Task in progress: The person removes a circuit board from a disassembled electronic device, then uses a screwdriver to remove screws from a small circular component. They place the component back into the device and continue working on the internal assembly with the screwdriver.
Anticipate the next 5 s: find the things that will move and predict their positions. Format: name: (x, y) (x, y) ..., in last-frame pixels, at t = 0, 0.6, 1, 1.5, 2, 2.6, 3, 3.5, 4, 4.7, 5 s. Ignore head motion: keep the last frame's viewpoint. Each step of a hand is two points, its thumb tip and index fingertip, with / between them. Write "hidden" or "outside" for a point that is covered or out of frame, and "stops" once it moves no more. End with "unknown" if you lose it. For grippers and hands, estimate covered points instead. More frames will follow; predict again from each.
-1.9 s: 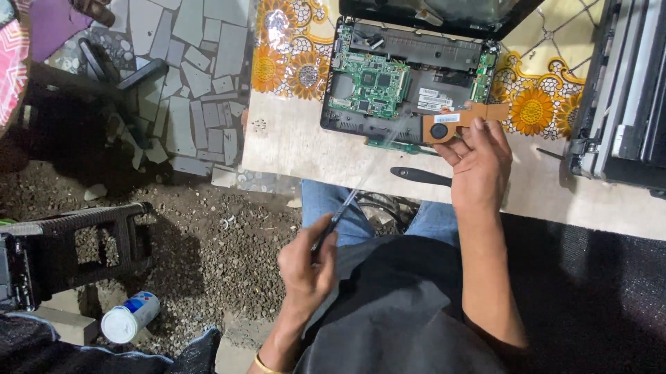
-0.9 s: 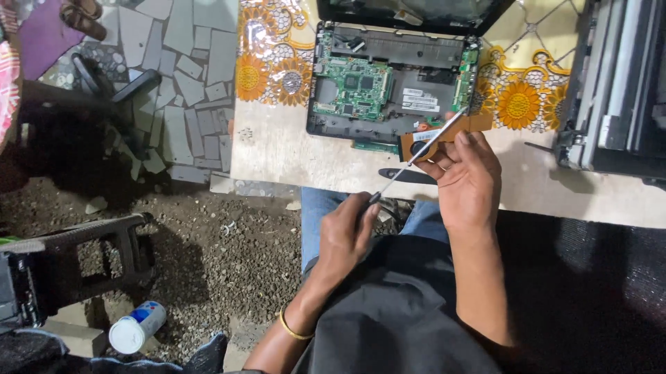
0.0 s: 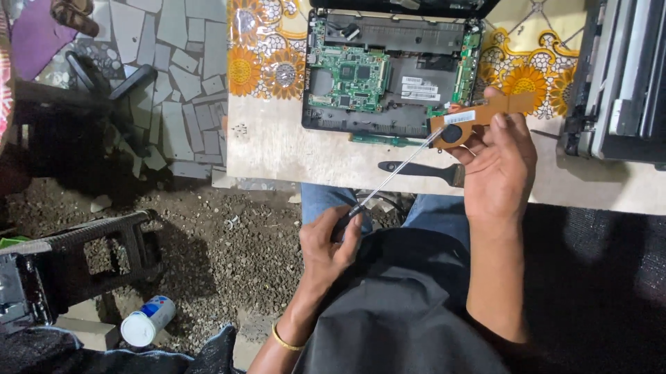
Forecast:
cooling fan with copper heatsink: (473, 117) (480, 116) (494, 140) (470, 158) (489, 167) (476, 168) (464, 176) (456, 161) (463, 161) (498, 159) (491, 158)
long black and blue screwdriver: (375, 191) (378, 208) (274, 140) (296, 110) stops
black-handled paintbrush: (437, 172) (437, 172) (437, 172) (437, 172) (434, 193) (444, 173) (453, 184) (378, 156) (418, 225) (424, 159) (396, 174)
left hand: (359, 218)/(357, 217) (370, 226)/(369, 231) (271, 168)/(272, 163) (384, 183)/(394, 173) (411, 203)/(408, 193) (390, 215)/(385, 190) (394, 225)/(393, 207) (344, 219)/(337, 201) (371, 255)/(376, 242) (395, 168)/(385, 152) (382, 148)/(382, 137)
right hand: (506, 118)/(493, 123) (503, 115)/(489, 101) (526, 121)/(499, 109) (502, 135)/(447, 106) (542, 142)/(481, 110) (521, 135)/(476, 120) (534, 140)/(453, 115) (519, 134)/(440, 115) (528, 137)/(443, 119) (561, 131)/(482, 111) (540, 128)/(469, 113)

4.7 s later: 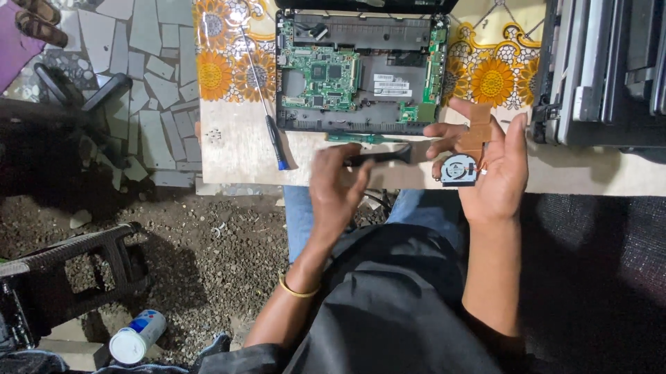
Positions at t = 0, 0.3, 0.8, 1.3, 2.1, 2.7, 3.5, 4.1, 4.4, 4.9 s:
cooling fan with copper heatsink: (468, 151) (461, 150) (453, 150) (425, 156) (420, 161) (427, 158) (422, 158) (425, 157) stops
black-handled paintbrush: (395, 155) (372, 167) stops
green tester screwdriver: (366, 137) (373, 138) (342, 168) (390, 195) (394, 188) (402, 181) (397, 179) (381, 186) (382, 190) (397, 191)
left hand: (371, 165)/(360, 150) (358, 146)/(357, 135) (318, 188)/(328, 177) (382, 213)/(382, 198) (386, 208)/(387, 196) (390, 205)/(391, 194) (392, 203)/(390, 191) (381, 202)/(376, 188) (381, 206)/(377, 191) (396, 207)/(390, 199)
right hand: (523, 120)/(450, 104) (504, 117)/(438, 107) (501, 117)/(433, 107) (462, 125)/(395, 118) (450, 130)/(388, 126) (467, 129)/(395, 128) (472, 132)/(388, 133) (473, 126)/(391, 126) stops

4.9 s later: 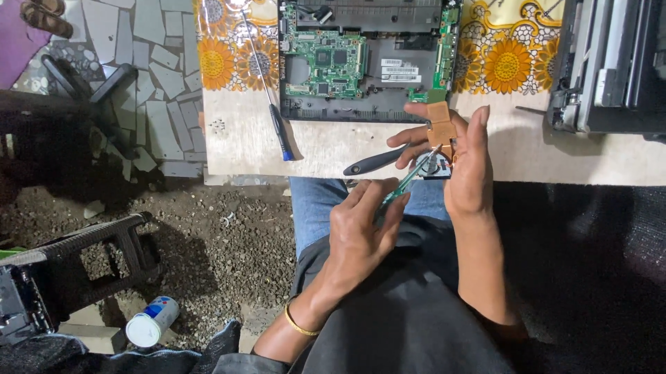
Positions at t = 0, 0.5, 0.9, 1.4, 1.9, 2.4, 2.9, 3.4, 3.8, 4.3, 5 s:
cooling fan with copper heatsink: (440, 143) (455, 150) (452, 161) (470, 151) (493, 155) (442, 139) (464, 133) (470, 121) (465, 128) (434, 144) (435, 122)
black-handled paintbrush: (381, 160) (381, 160) (381, 160) (401, 148) (412, 151) (416, 181) (411, 186) (406, 193) (391, 176) (414, 174) (413, 171)
green tester screwdriver: (406, 182) (288, 135) (252, 132) (264, 131) stops
left hand: (404, 198)/(398, 190) (286, 160)/(280, 141) (248, 151)/(238, 132) (387, 170)/(384, 153) (381, 181)/(383, 170) (390, 209)/(406, 194) (381, 223)/(394, 189) (399, 227)/(407, 201) (379, 211)/(381, 185) (388, 217)/(399, 181) (385, 214)/(389, 185)
right hand: (483, 110)/(401, 112) (467, 124)/(437, 114) (457, 139)/(440, 121) (500, 127)/(455, 115) (529, 128)/(485, 114) (486, 121)/(418, 122) (483, 109)/(443, 103) (503, 106)/(469, 84) (500, 115)/(470, 92) (492, 118)/(420, 110) (490, 107)/(412, 112)

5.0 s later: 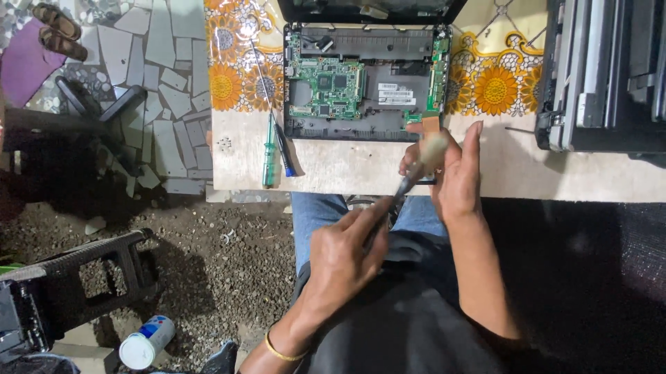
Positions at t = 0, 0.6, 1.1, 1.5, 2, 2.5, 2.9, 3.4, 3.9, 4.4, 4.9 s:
cooling fan with copper heatsink: (430, 140) (466, 137) (452, 161) (460, 143) (448, 152) (505, 143) (420, 162) (379, 172) (367, 150) (339, 130) (335, 134)
black-handled paintbrush: (408, 183) (398, 197) (404, 203) (396, 201) (415, 216) (400, 189) (397, 170) (373, 184) stops
left hand: (384, 226)/(387, 198) (379, 240)/(381, 215) (380, 245)/(382, 219) (366, 245)/(370, 217) (382, 256)/(391, 228) (371, 215)/(388, 206) (388, 173)/(382, 158) (359, 167)/(364, 173) (328, 160)/(335, 154) (284, 145)/(280, 130) (341, 152)/(332, 154)
right hand: (481, 126)/(408, 131) (491, 119)/(465, 114) (466, 125)/(433, 138) (466, 129)/(434, 126) (473, 123)/(413, 125) (538, 118)/(496, 105) (414, 149)/(414, 127) (383, 179)/(384, 138) (387, 163)/(391, 151) (364, 129)/(366, 120) (352, 144)/(353, 134)

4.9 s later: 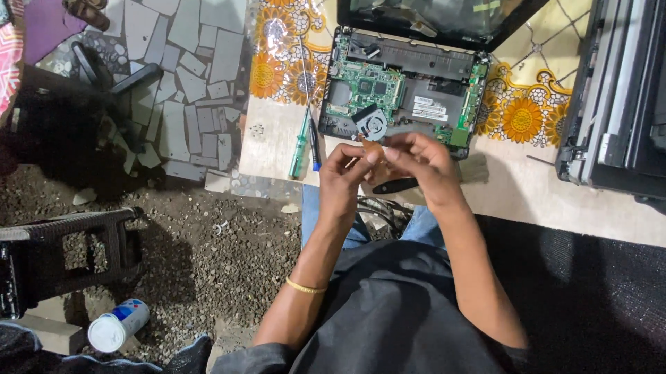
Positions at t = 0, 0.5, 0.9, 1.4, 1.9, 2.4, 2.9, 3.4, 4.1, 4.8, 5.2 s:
cooling fan with copper heatsink: (371, 137) (372, 109) (361, 97) (359, 99) (354, 98) (361, 95) (358, 100) (358, 97) (352, 91) stops
left hand: (375, 155)/(365, 155) (345, 141)/(348, 141) (309, 100)/(313, 101) (313, 95)/(317, 90) (314, 96)/(316, 87) (334, 91)/(333, 83) (333, 102)/(323, 77) (316, 97)/(315, 78) (312, 107)/(314, 78) (318, 113)/(315, 82) (317, 116)/(319, 81)
right hand: (389, 148)/(388, 140) (399, 104)/(398, 104) (388, 92)/(386, 93) (386, 96)/(381, 94) (382, 97)/(378, 95) (386, 100)/(386, 89) (386, 104)/(388, 93) (387, 98)/(388, 89) (383, 90)/(381, 81) (380, 93)/(382, 86) (395, 108)/(407, 88)

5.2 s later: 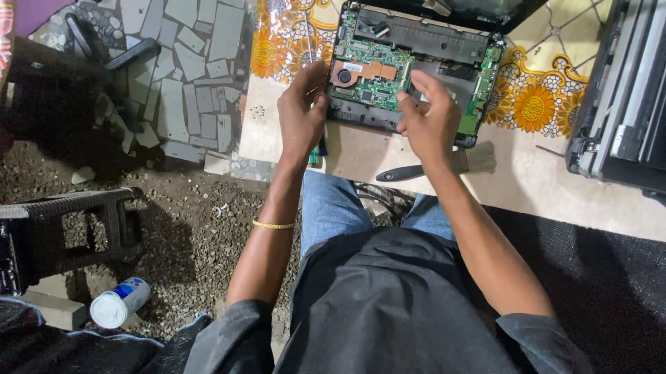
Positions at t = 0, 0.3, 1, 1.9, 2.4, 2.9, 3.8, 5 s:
cooling fan with copper heatsink: (361, 73) (360, 73) (362, 70) (361, 71) (361, 71) (367, 69) (379, 68) (361, 66)
green tester screwdriver: (314, 157) (314, 157) (314, 157) (314, 157) (314, 157) (314, 157) (314, 157) (386, 67)
left hand: (320, 99)/(323, 61) (322, 94)/(321, 65) (322, 94)/(322, 64) (330, 103)/(334, 73) (332, 109)/(342, 76) (357, 104)/(360, 74) (372, 93)/(371, 73) (338, 93)/(342, 80)
right hand: (402, 92)/(415, 72) (394, 78)/(403, 74) (394, 76)/(400, 77) (394, 76)/(399, 75) (394, 80)/(398, 79) (392, 78)/(397, 71) (400, 83)/(401, 71) (391, 92)/(389, 87)

